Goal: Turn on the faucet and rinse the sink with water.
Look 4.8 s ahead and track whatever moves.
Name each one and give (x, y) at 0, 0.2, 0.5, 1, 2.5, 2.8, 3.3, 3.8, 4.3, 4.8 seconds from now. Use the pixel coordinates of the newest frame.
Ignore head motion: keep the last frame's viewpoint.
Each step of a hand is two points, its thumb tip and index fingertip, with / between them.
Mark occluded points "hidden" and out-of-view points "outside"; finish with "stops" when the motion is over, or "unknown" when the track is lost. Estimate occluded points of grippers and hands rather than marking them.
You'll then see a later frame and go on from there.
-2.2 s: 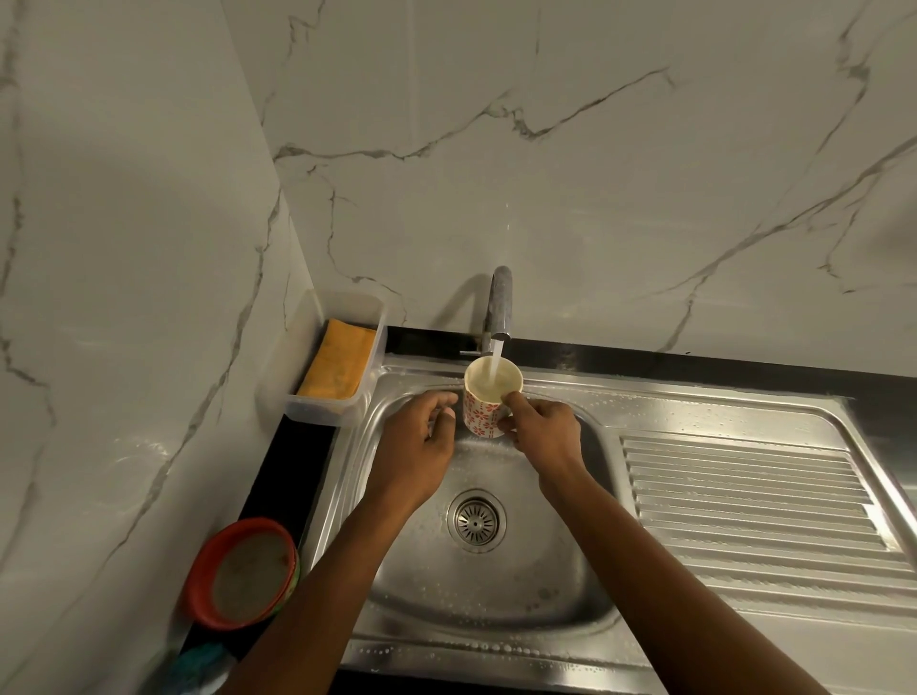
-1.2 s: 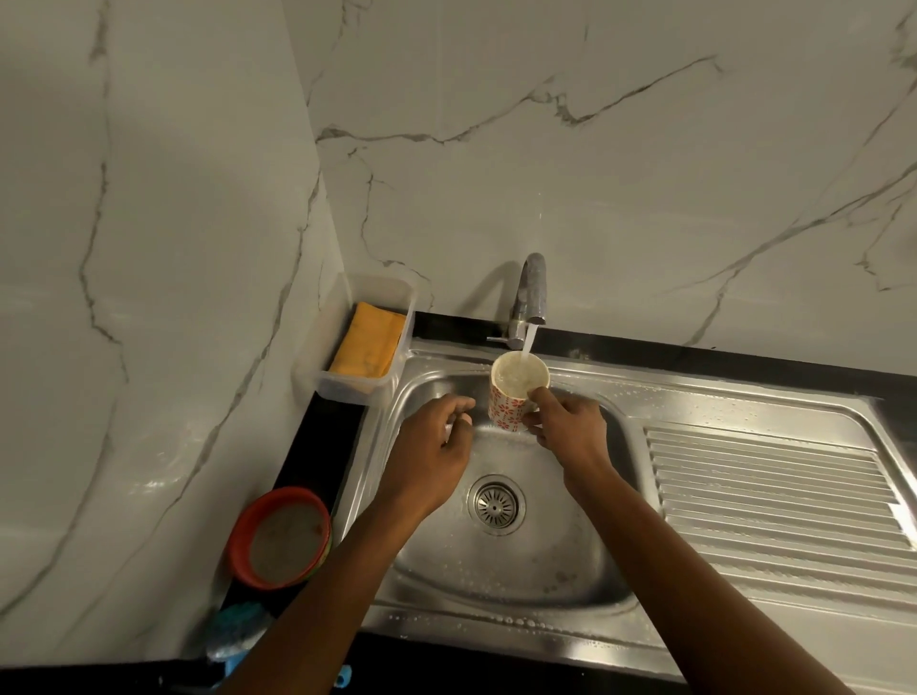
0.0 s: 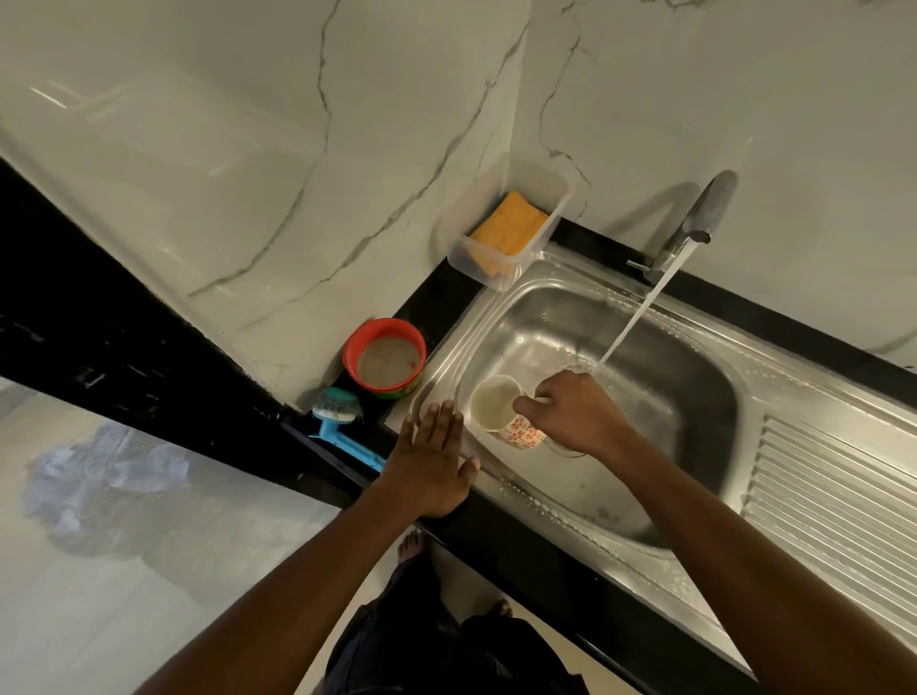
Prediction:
white mug with red floral pattern: (506, 410) (502, 396) (479, 393) (484, 411) (660, 543) (656, 549) (757, 617) (741, 617) (850, 667) outside
left hand: (475, 456)/(458, 408) (475, 440)/(462, 392) (469, 440)/(451, 388) (465, 455)/(436, 406) (564, 562)/(549, 489) (609, 604)/(592, 529) (600, 569)/(580, 500) (659, 641)/(648, 558) (738, 690)/(733, 601) outside/(790, 621)
right hand: (518, 400)/(544, 427) (510, 383)/(534, 409) (495, 387)/(521, 406) (490, 403)/(522, 416) (678, 529)/(698, 553) (674, 541)/(693, 559) (773, 605)/(818, 652) (763, 617)/(797, 650) (864, 668)/outside outside

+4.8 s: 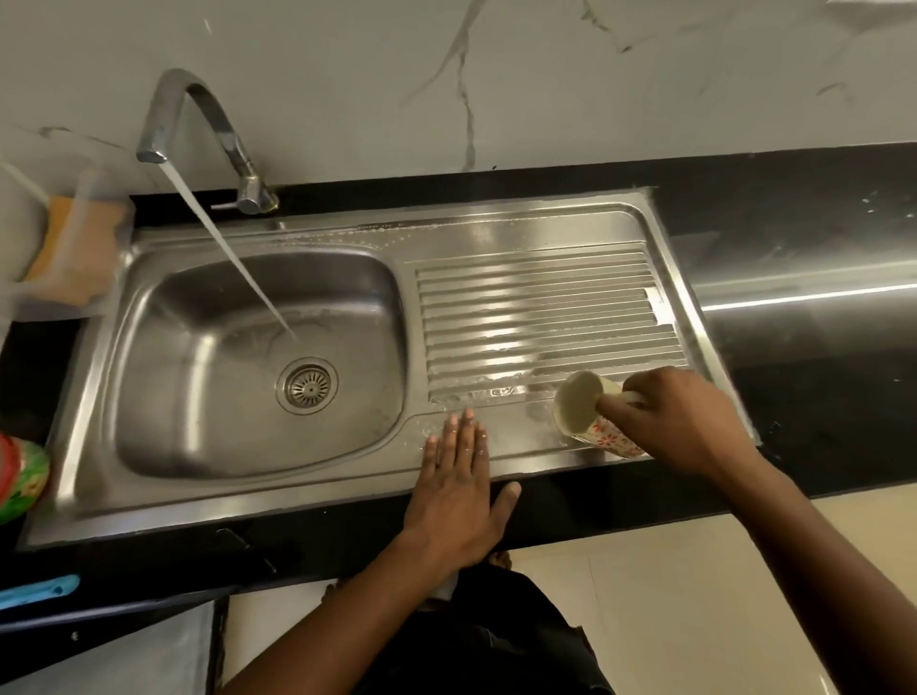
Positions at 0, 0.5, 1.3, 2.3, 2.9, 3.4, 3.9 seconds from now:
white mug with red floral pattern: (596, 413) (656, 417) (767, 403) (762, 365) (627, 337) (501, 321) (252, 270)
left hand: (514, 480)/(479, 421) (593, 467)/(563, 405) (702, 454)/(674, 395) (690, 401)/(669, 352) (567, 389)/(548, 347) (419, 401)/(391, 366) (226, 339)/(230, 323)
right hand: (597, 396)/(626, 427) (662, 405)/(698, 435) (771, 387)/(783, 400) (762, 336)/(772, 357) (635, 351)/(646, 358) (524, 311)/(535, 337) (275, 269)/(271, 285)

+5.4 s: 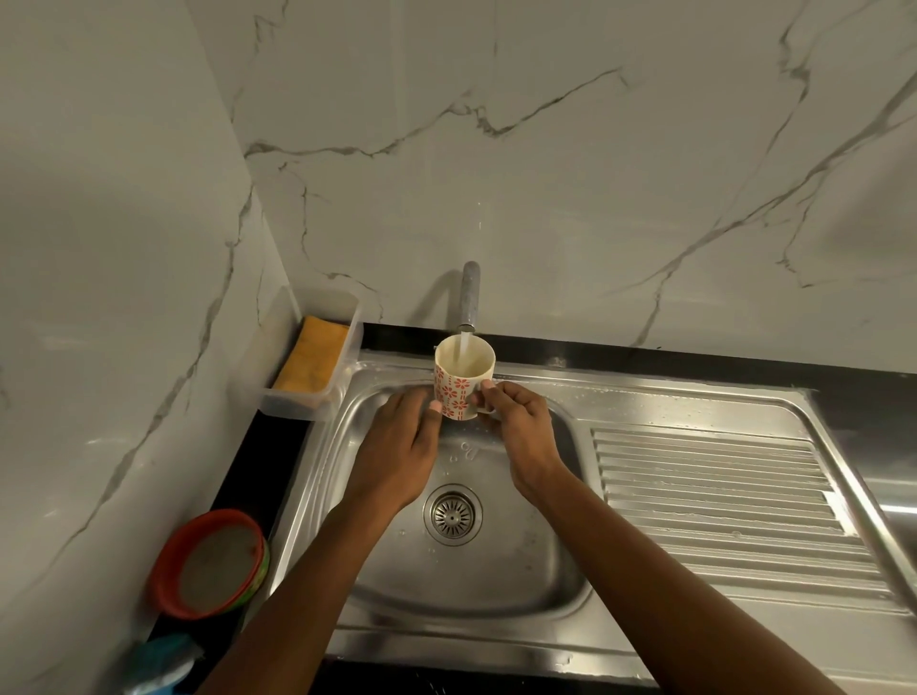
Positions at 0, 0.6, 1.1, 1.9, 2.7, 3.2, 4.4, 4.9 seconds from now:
white mug with red floral pattern: (463, 375) (465, 373) (465, 372) (462, 371) (541, 422) (863, 557) outside (909, 488)
left hand: (433, 403)/(436, 399) (435, 403)/(438, 402) (438, 402)/(442, 402) (431, 400)/(433, 394) (481, 453)/(486, 440) (771, 550)/(761, 513) (881, 558)/(848, 493) (841, 507)/(816, 449)
right hand: (487, 385)/(474, 401) (490, 382)/(475, 396) (489, 381)/(475, 394) (485, 381)/(472, 392) (574, 437)/(555, 451) outside/(883, 586) outside outside

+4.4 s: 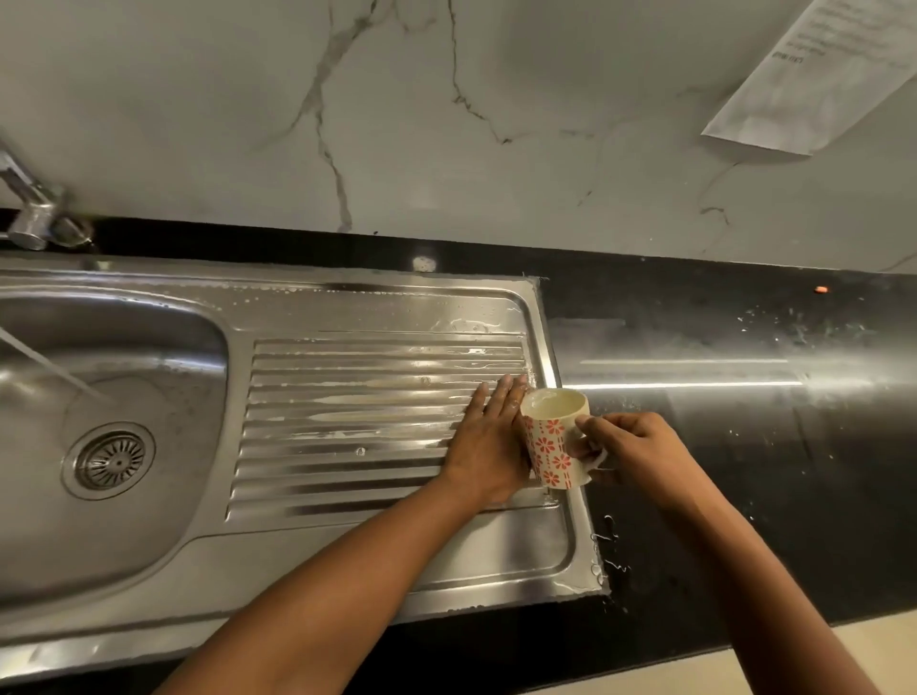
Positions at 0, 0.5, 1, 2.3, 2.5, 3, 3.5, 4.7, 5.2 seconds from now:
white mug with red floral pattern: (556, 437) (550, 383) (528, 327) (448, 289) (510, 309) (513, 359) (503, 350) (439, 389) (573, 392)
left hand: (544, 454)/(534, 389) (530, 404)/(517, 344) (517, 351)/(502, 304) (332, 329)/(296, 300) (449, 343)/(429, 303) (495, 388)/(486, 343) (360, 380)/(334, 344) (256, 433)/(228, 394) (573, 480)/(562, 441)
right hand: (582, 416)/(572, 441) (580, 360)/(570, 382) (538, 301)/(538, 319) (472, 264)/(465, 279) (530, 282)/(527, 302) (516, 342)/(536, 355) (527, 325)/(524, 345) (449, 373)/(457, 393) (605, 371)/(596, 390)

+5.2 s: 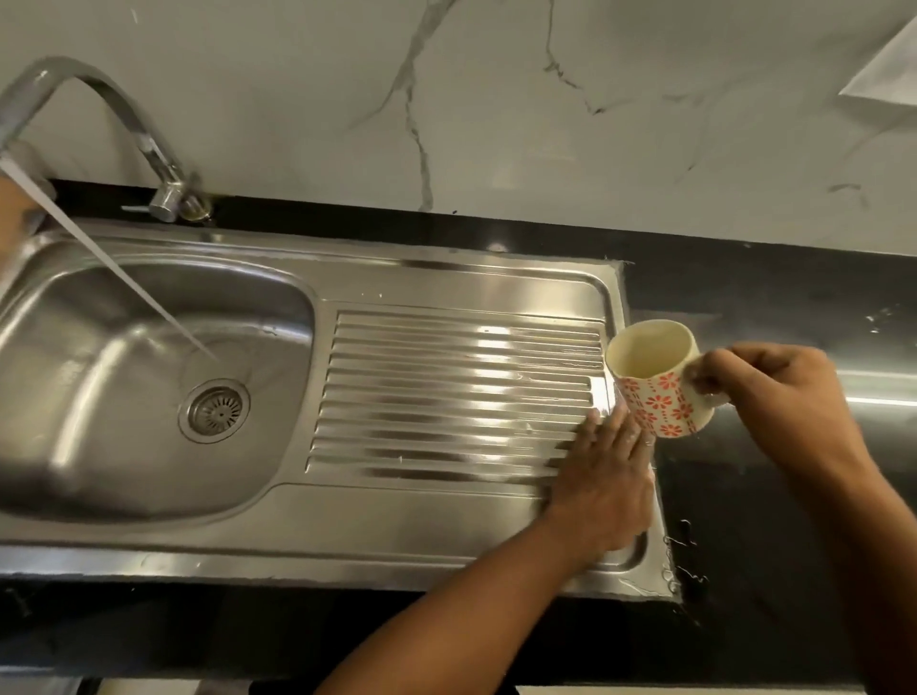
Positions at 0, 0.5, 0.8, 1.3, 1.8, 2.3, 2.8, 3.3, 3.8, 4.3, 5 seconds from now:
white mug with red floral pattern: (658, 378) (614, 364) (578, 353) (617, 340) (574, 328) (509, 336) (335, 320) (103, 272) (31, 240) (36, 233) (28, 230)
left hand: (648, 477)/(637, 435) (541, 393)/(531, 352) (392, 364)/(372, 328) (599, 352)/(586, 294) (496, 306)/(487, 272) (336, 306)/(313, 277) (214, 341)/(219, 328) (34, 313)/(59, 337) outside/(4, 309) outside outside
right hand: (698, 357)/(686, 378) (650, 342)/(639, 366) (613, 329)/(600, 352) (666, 326)/(646, 346) (621, 316)/(602, 333) (554, 321)/(537, 344) (370, 317)/(357, 342) (124, 282)/(128, 307) (53, 256)/(55, 260) (61, 251)/(64, 266) (61, 247)/(47, 257)

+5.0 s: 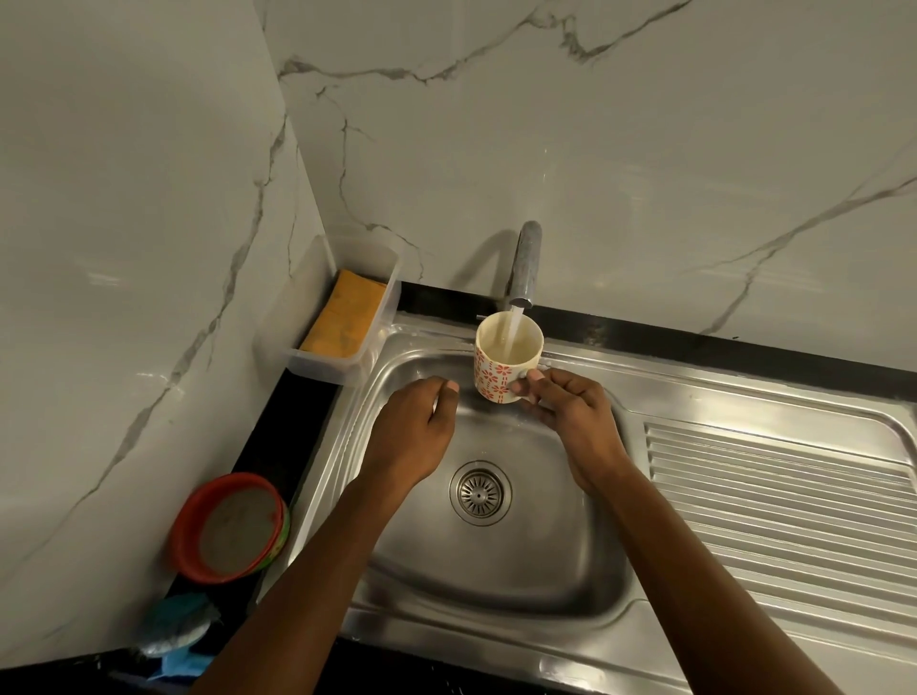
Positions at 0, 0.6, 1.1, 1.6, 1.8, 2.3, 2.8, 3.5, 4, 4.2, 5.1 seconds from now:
white mug with red floral pattern: (507, 357) (507, 360) (508, 361) (513, 382) (539, 415) (543, 396) (580, 394) (593, 400) (570, 412) (548, 392) (480, 459)
left hand: (450, 381)/(446, 414) (451, 383)/(449, 413) (453, 385)/(449, 416) (455, 383)/(456, 387) (464, 399)/(479, 355) (474, 401)/(519, 364) (502, 384)/(557, 355) (465, 397)/(505, 359) (439, 403)/(469, 346) (456, 414)/(457, 346) (406, 412)/(407, 346)
right hand: (535, 374)/(517, 379) (532, 377)/(516, 381) (535, 379)/(516, 382) (540, 397)/(524, 410) (556, 419)/(549, 427) (555, 386)/(546, 391) (591, 380)/(586, 394) (603, 388)/(600, 402) (585, 402)/(580, 411) (555, 375)/(554, 383) (490, 441)/(486, 462)

